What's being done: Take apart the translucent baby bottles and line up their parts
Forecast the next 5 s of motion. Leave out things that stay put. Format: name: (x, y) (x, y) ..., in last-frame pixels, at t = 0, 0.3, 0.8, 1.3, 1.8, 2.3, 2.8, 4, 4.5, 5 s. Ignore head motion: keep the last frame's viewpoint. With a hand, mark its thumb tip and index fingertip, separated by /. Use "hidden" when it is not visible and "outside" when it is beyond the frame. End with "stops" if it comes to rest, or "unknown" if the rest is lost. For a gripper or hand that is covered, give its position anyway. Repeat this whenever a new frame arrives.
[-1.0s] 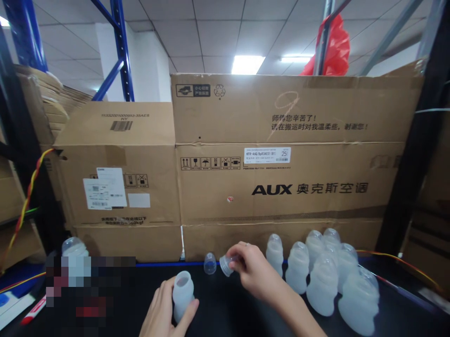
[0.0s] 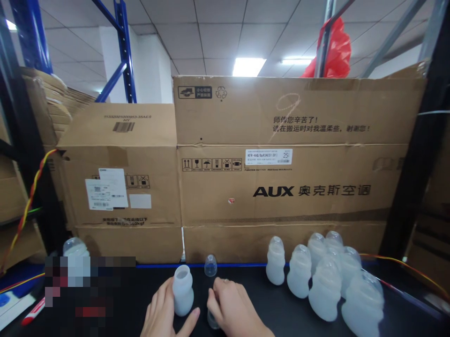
translucent baby bottle body: (183, 291) (183, 291) (189, 274) (192, 260) stops
translucent screw collar ring: (213, 318) (214, 315) (214, 315) (214, 315) (220, 276) (220, 268) stops
translucent baby bottle body: (299, 272) (299, 272) (299, 272) (299, 272) (299, 272) (299, 272) (297, 276) (182, 322) (172, 314) (174, 319)
clear dome bottle cap: (301, 254) (301, 254) (301, 254) (301, 254) (301, 254) (301, 254) hidden (202, 299) (223, 269) (249, 251)
left hand: (189, 304)/(180, 281) (185, 305)/(175, 276) (183, 298)/(174, 292) (186, 312)/(190, 286) (188, 313)/(193, 293) (188, 314)/(193, 295) (189, 314)/(193, 297) unknown
right hand: (215, 293)/(214, 304) (223, 271)/(225, 268) (238, 274)/(235, 269) (217, 293)/(225, 292) (231, 289)/(226, 286) (229, 280)/(226, 281) (274, 244)/(276, 238) (193, 285)/(199, 295) (221, 260)/(226, 272) (240, 246)/(245, 251)

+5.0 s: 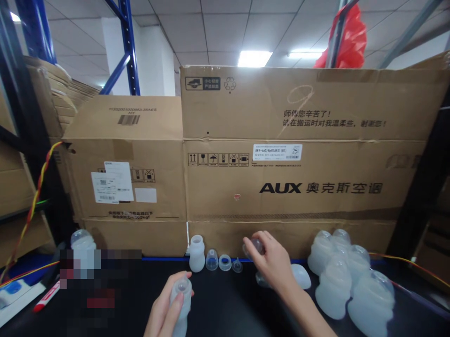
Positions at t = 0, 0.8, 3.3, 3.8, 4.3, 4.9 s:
translucent baby bottle body: (180, 311) (180, 315) hidden hidden (187, 311) (189, 315)
clear dome bottle cap: (254, 247) (214, 276) (209, 274) stops
clear silicone nipple: (182, 286) (184, 286) (239, 276) (239, 274) stops
translucent screw collar ring: (182, 290) (184, 291) hidden hidden (196, 294) (199, 298)
right hand: (246, 242)/(250, 247) (214, 285)/(218, 292) (248, 286)/(240, 270) (245, 282)/(240, 263) (246, 282)/(238, 257) (228, 266)/(230, 263)

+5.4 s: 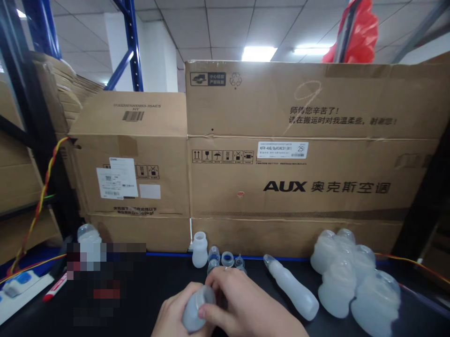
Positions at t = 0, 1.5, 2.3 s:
left hand: (209, 317)/(209, 305) (211, 323)/(210, 306) (214, 310)/(207, 308)
right hand: (206, 317)/(208, 300) (207, 326)/(193, 295) (204, 309)/(199, 292)

